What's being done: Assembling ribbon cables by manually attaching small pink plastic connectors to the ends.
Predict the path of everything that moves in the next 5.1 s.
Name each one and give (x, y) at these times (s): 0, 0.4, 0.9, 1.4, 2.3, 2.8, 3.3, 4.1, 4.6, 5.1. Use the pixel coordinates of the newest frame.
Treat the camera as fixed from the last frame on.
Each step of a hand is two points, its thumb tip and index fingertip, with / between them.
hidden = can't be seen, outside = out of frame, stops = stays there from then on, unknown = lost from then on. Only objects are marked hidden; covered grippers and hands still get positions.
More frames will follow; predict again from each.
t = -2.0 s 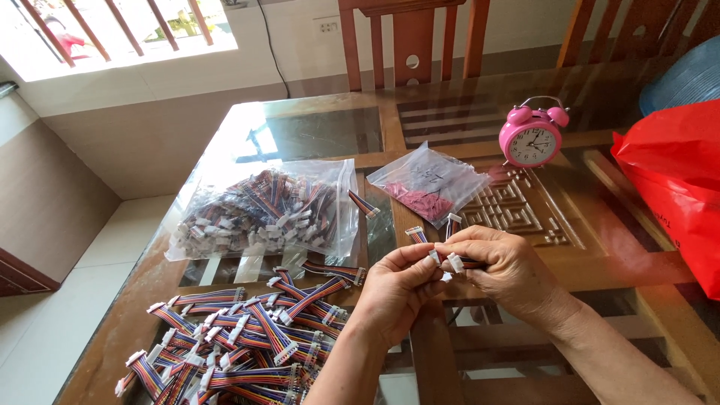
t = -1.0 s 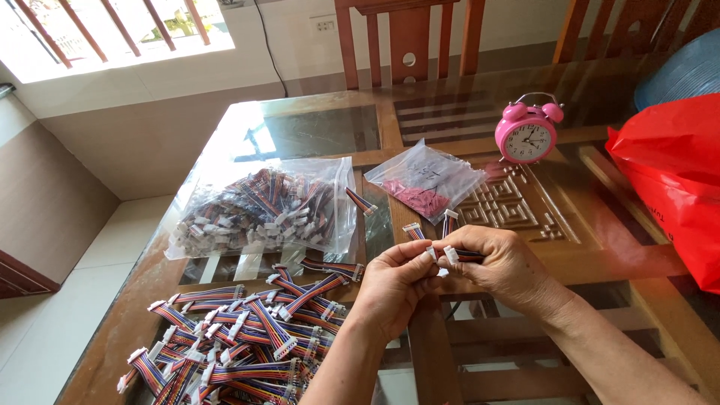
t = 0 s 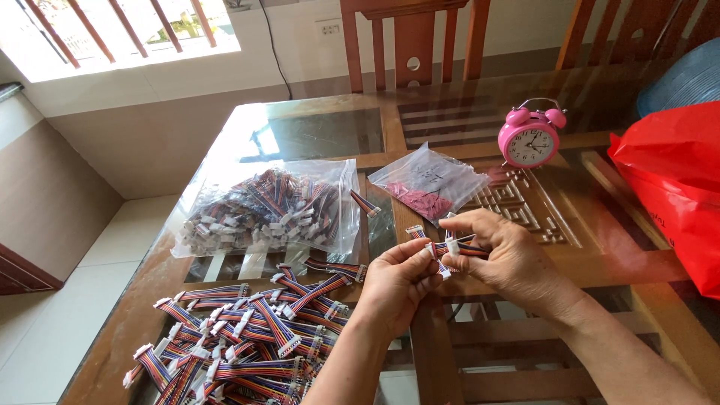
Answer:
multicolored ribbon cable with white plug: (452, 245) (449, 244) (439, 252) (437, 255) (456, 234) (299, 244) (297, 273) (295, 316) stops
ribbon cable with white plug, dark wires: (468, 250) (455, 247) (451, 255) (448, 258) (508, 204) (443, 267) (482, 231) (493, 254) (460, 401) outside
multicolored ribbon cable with white plug: (425, 244) (425, 244) (425, 244) (425, 244) (425, 244) (429, 253) (454, 205) (445, 283) (433, 261) (437, 262)
pile of small pink plastic connectors: hidden hidden hidden hidden hidden outside outside outside outside (451, 360)
left hand: (429, 250)/(429, 244) (427, 248)/(428, 241) (434, 253)/(433, 244) (434, 255)/(432, 247) (418, 248)/(416, 235) (275, 241)/(284, 229) (400, 250)/(408, 232) (413, 250)/(413, 245) (404, 243)/(404, 234) (405, 244)/(406, 237)
right hand: (444, 261)/(438, 225) (458, 242)/(453, 241) (450, 250)/(450, 254) (446, 253)/(444, 254) (514, 200)/(508, 191) (427, 279)/(444, 273) (455, 235)/(451, 243) (469, 261)/(462, 263) outside outside

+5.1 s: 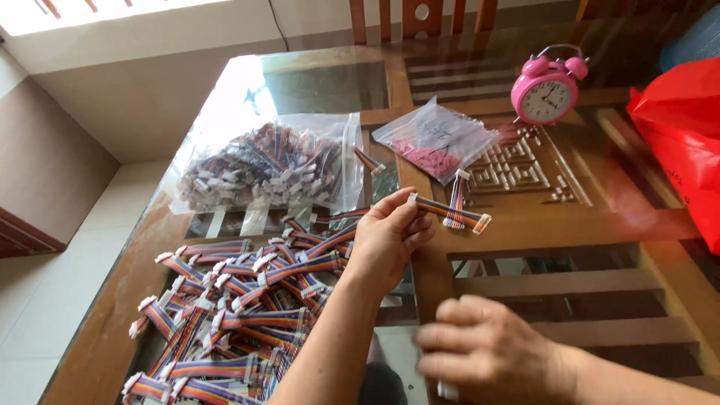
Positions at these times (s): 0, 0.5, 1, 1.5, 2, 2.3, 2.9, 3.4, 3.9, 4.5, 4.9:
ribbon cable with white plug, dark wires: (449, 388) (471, 251) (505, 214) (482, 220) (501, 205) (491, 175) (485, 184) (482, 186) (488, 182) (483, 188) (481, 191)
multicolored ribbon cable with white plug: (450, 213) (432, 194) (429, 188) (443, 186) (438, 177) (449, 172) (471, 171) (471, 171) (464, 174) (469, 166) (473, 167)
pile of small pink plastic connectors: (459, 311) (463, 249) (477, 243) stops
left hand: (412, 200)/(413, 193) (394, 197)/(393, 187) (387, 190)/(388, 182) (405, 188)/(405, 182) (405, 186)/(405, 179) (415, 186)/(413, 183) (451, 190)/(446, 185) (453, 191)/(447, 186) (455, 192)/(447, 187) (461, 195)/(455, 187) (458, 195)/(456, 187)
right hand: (425, 384)/(426, 369) (450, 245)/(446, 242) (491, 222)/(487, 228) (473, 232)/(477, 232) (488, 219)/(497, 222) (468, 194)/(455, 185) (459, 189)/(457, 185) (462, 190)/(451, 182) (460, 192)/(457, 184) stops

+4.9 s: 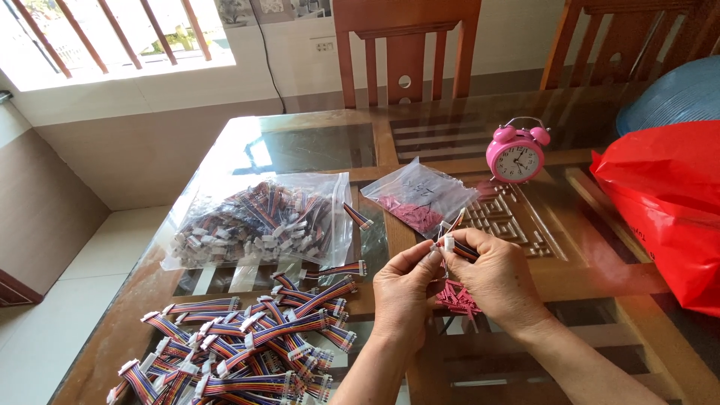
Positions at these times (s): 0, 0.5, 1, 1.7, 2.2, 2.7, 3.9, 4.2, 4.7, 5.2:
ribbon cable with white plug, dark wires: (460, 249) (458, 250) (456, 254) (469, 255) (466, 256) (461, 260) (466, 237) (451, 255) (450, 259) (444, 259)
multicolored ribbon cable with white plug: (447, 233) (445, 234) (443, 240) (447, 255) (445, 254) (443, 258) (444, 246) (436, 250) (436, 254) (430, 255)
left hand: (439, 253)/(437, 244) (440, 254)/(437, 245) (438, 252)/(436, 247) (432, 259)/(438, 252) (433, 255)/(440, 249) (432, 259)/(436, 251) (423, 254)/(424, 247) stops
right hand: (443, 252)/(441, 242) (444, 253)/(440, 243) (442, 260)/(432, 247) (440, 269)/(438, 252) (441, 263)/(436, 248) (441, 266)/(440, 253) (447, 259)/(447, 228) (451, 251)/(446, 253) (449, 256)/(452, 267) (439, 253)/(440, 264)

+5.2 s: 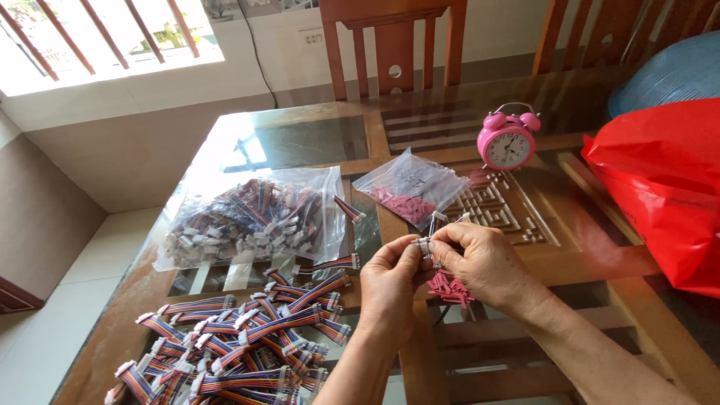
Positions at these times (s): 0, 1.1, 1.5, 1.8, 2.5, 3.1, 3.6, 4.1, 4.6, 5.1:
ribbon cable with white plug, dark wires: (434, 249) (451, 244) (440, 244) (441, 247) (432, 259) (490, 208) (501, 197) (455, 264) (449, 260) (468, 217)
multicolored ribbon cable with white plug: (422, 245) (425, 235) (428, 241) (429, 242) (314, 374) (319, 350) stops
multicolored ribbon cable with white plug: (434, 228) (434, 228) (434, 228) (434, 228) (435, 239) (446, 219) (441, 227) (406, 218) (417, 220) (427, 231)
left hand: (418, 244)/(419, 239) (406, 239)/(406, 231) (420, 244)/(421, 236) (423, 243)/(425, 233) (300, 320)/(312, 316) (402, 235)/(387, 217) (405, 235)/(403, 228) (389, 232)/(387, 230) (396, 236)/(395, 233) (410, 240)/(409, 236)
right hand: (429, 243)/(430, 254) (435, 252)/(437, 225) (435, 246)/(445, 253) (438, 251)/(434, 256) (420, 265)/(433, 244) (473, 216)/(485, 232) (480, 208)/(476, 210) (447, 277)/(464, 280) (443, 267)/(452, 268) (447, 229)/(444, 233)

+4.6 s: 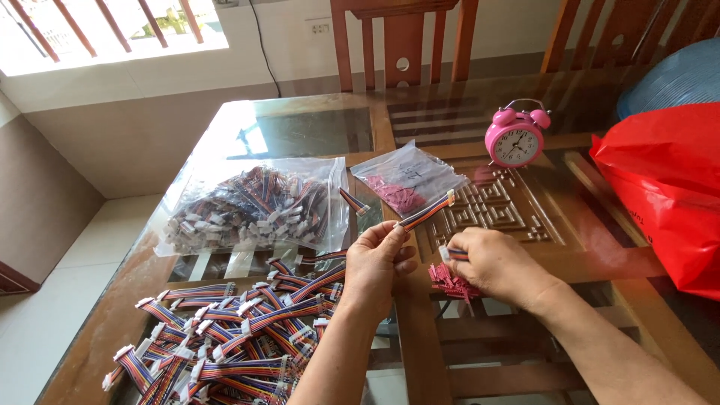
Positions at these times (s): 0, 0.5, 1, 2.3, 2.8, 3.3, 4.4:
ribbon cable with white plug, dark wires: (453, 254) (476, 211) (470, 222) (460, 235) (471, 224) (463, 230) (465, 239)
multicolored ribbon cable with white plug: (426, 211) (439, 222) (437, 229) (446, 244) (468, 260) (439, 246) (435, 248)
left hand: (402, 228)/(401, 225) (416, 233)/(414, 229) (424, 235)/(422, 231) (436, 234)/(442, 239) (436, 236)/(437, 244) (444, 242)/(447, 246) (433, 234)/(438, 243)
right hand: (448, 261)/(457, 263) (454, 223)/(451, 226) (440, 241)/(437, 226) (442, 249)/(437, 230) (450, 235)/(447, 228) (444, 238)/(442, 239) (444, 249)/(433, 230)

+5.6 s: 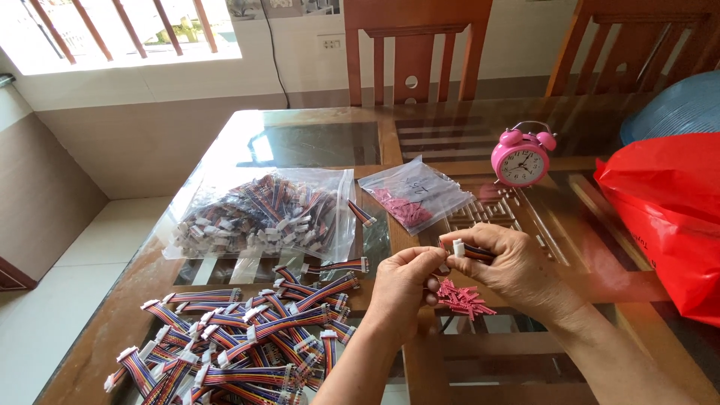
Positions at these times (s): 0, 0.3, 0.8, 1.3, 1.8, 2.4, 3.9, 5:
ribbon cable with white plug, dark wires: (472, 252) (475, 250) (474, 255) (472, 258) (473, 258) (467, 260) (450, 256) (477, 246)
multicolored ribbon cable with white plug: (444, 261) (448, 258) (449, 254) (447, 258) (449, 260) (446, 259) (435, 250) hidden
left hand: (444, 251)/(445, 257) (442, 252)/(448, 253) (444, 259)/(440, 251) (447, 260)/(442, 251) (448, 261)/(446, 255) (444, 261)/(443, 257) (430, 250)/(431, 243) (358, 225)/(360, 228)
right hand: (447, 261)/(441, 242) (452, 260)/(449, 247) (454, 266)/(450, 251) (456, 267)/(453, 255) (455, 267)/(451, 258) (445, 269)/(440, 257) (449, 255)/(449, 264) (464, 252)/(466, 246)

